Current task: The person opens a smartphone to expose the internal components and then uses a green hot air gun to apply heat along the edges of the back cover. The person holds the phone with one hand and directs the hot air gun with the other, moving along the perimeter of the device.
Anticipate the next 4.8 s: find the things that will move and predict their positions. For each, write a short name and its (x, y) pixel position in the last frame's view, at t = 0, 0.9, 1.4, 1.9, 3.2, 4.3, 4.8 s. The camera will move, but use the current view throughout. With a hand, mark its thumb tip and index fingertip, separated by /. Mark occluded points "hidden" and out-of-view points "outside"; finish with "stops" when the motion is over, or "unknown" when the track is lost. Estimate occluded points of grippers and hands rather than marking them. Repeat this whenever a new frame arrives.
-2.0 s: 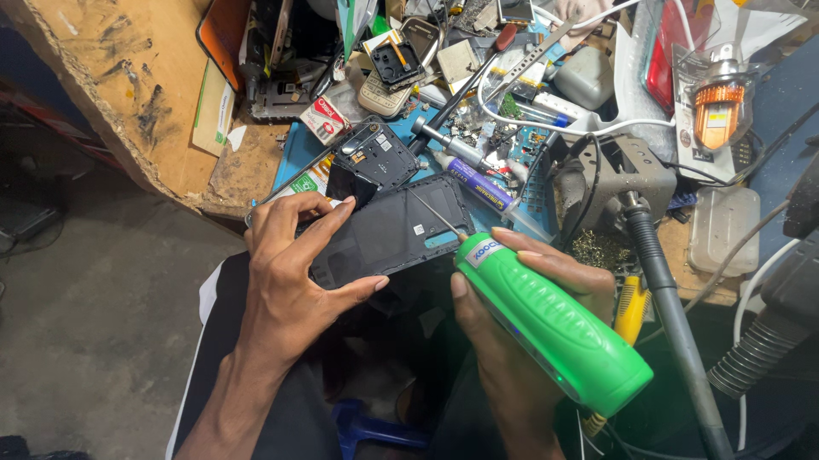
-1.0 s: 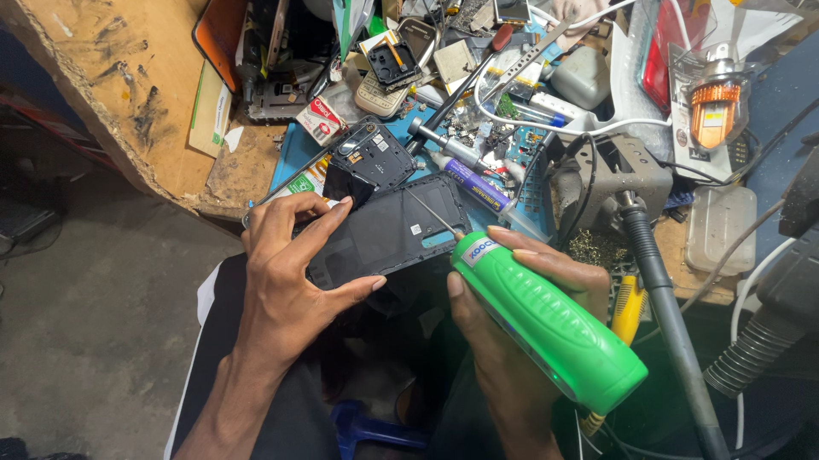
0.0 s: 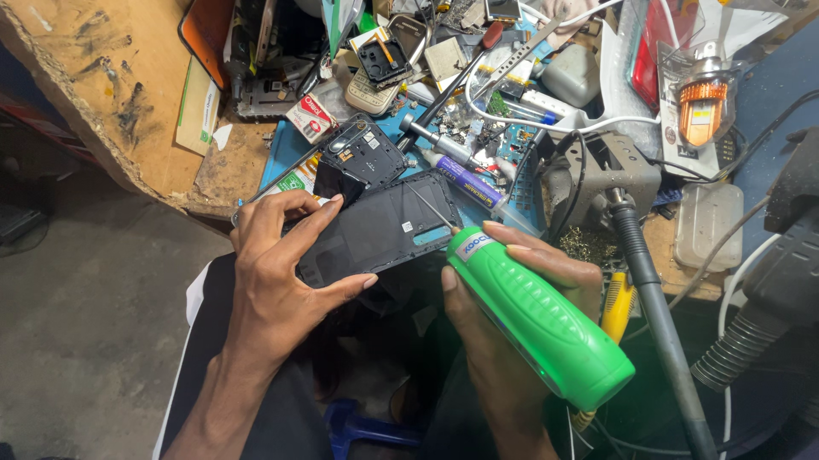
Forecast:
green rotary tool with metal tip: (539, 317) (536, 316) (521, 322) (529, 317) stops
right hand: (451, 268)/(515, 250) (447, 270)/(509, 251) (433, 279)/(497, 257) (441, 271)/(501, 251) stops

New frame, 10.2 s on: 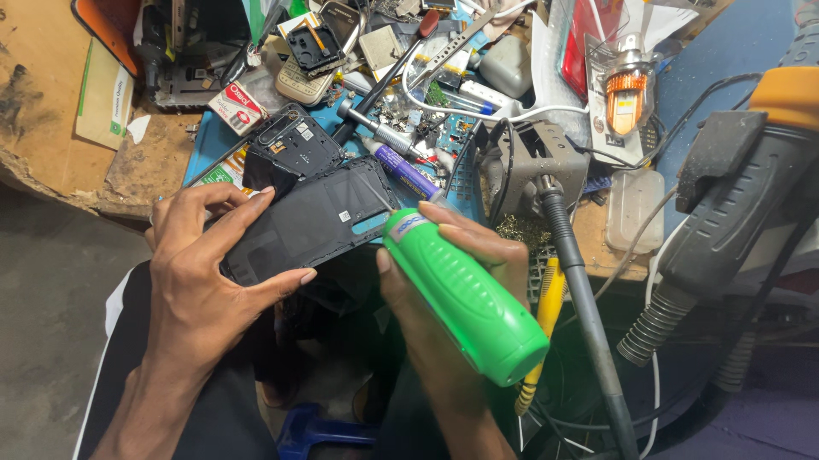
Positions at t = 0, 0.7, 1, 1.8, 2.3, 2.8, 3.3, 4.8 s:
green rotary tool with metal tip: (465, 295) (465, 294) (471, 290) (462, 294) (446, 302) (449, 301) (443, 305) (455, 299)
right hand: (383, 256)/(443, 230) (383, 252)/(442, 226) (388, 249)/(447, 224) (379, 252)/(439, 229) (362, 263)/(421, 237) (365, 262)/(423, 236) (358, 265)/(418, 242) (370, 257)/(429, 232)

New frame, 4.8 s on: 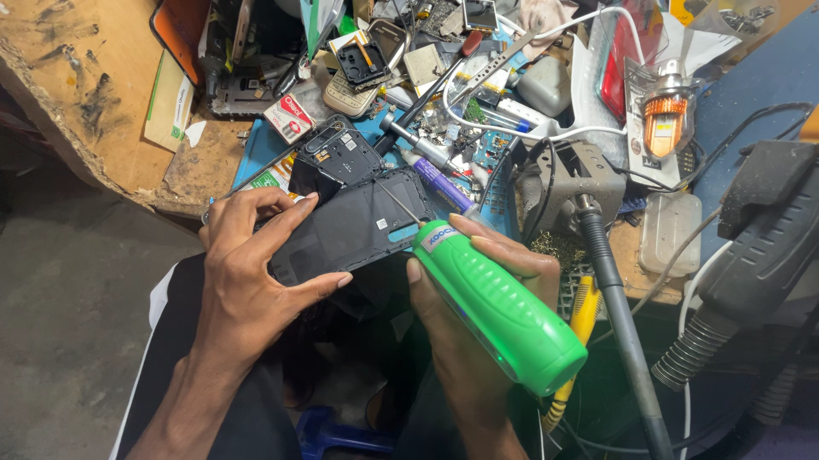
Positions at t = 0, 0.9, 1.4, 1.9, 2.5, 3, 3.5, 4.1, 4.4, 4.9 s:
green rotary tool with metal tip: (498, 307) (505, 304) (515, 303) (511, 303) (511, 301) (508, 301) (515, 297) (512, 300) (528, 303) (544, 287)
right hand: (415, 263)/(475, 241) (421, 260)/(483, 240) (431, 256)/(493, 239) (428, 256)/(490, 239) (426, 256)/(485, 236) (421, 255)/(477, 235) (429, 250)/(487, 233) (426, 255)/(489, 234) (433, 255)/(506, 237) (509, 283)/(532, 225)

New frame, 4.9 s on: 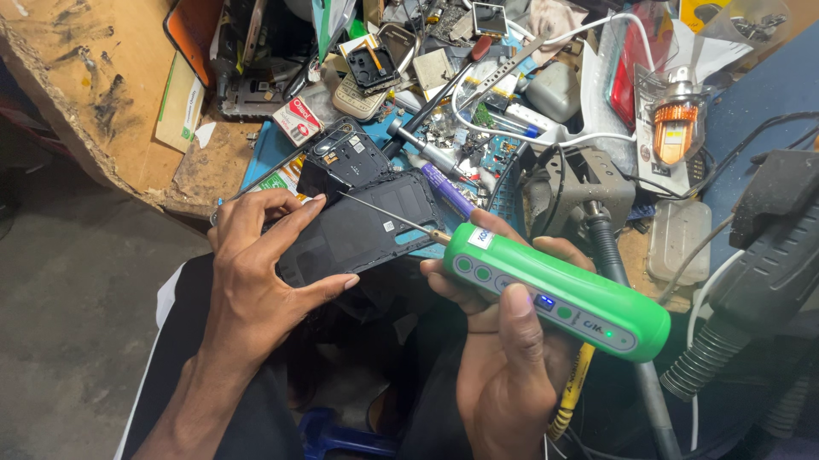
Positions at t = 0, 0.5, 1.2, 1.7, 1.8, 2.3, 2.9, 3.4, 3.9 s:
green rotary tool with metal tip: (555, 291) (566, 292) (570, 295) (528, 263) (526, 265) (530, 267) (531, 271) (534, 269) (538, 269)
right hand: (521, 288)/(544, 230) (568, 311)/(552, 229) (574, 314)/(556, 232) (539, 274)/(515, 211) (520, 278)/(512, 214) (539, 287)/(512, 212) (554, 298)/(512, 222) (566, 292)/(508, 221) (521, 294)/(513, 214)

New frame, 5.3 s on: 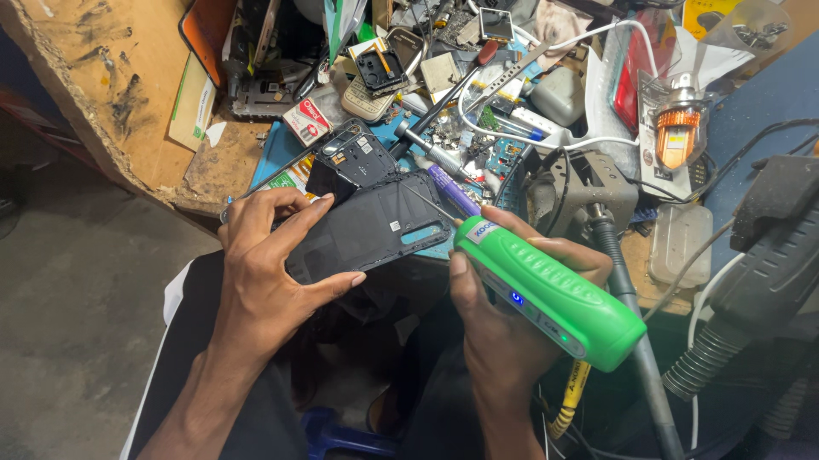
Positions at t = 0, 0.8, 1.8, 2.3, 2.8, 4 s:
green rotary tool with metal tip: (548, 293) (549, 293) (517, 302) (526, 302) (512, 305) (510, 307)
right hand: (457, 249)/(538, 240) (456, 250)/(540, 239) (426, 263)/(510, 247) (433, 259)/(520, 246) (423, 267)/(504, 247) (423, 266)/(501, 249)

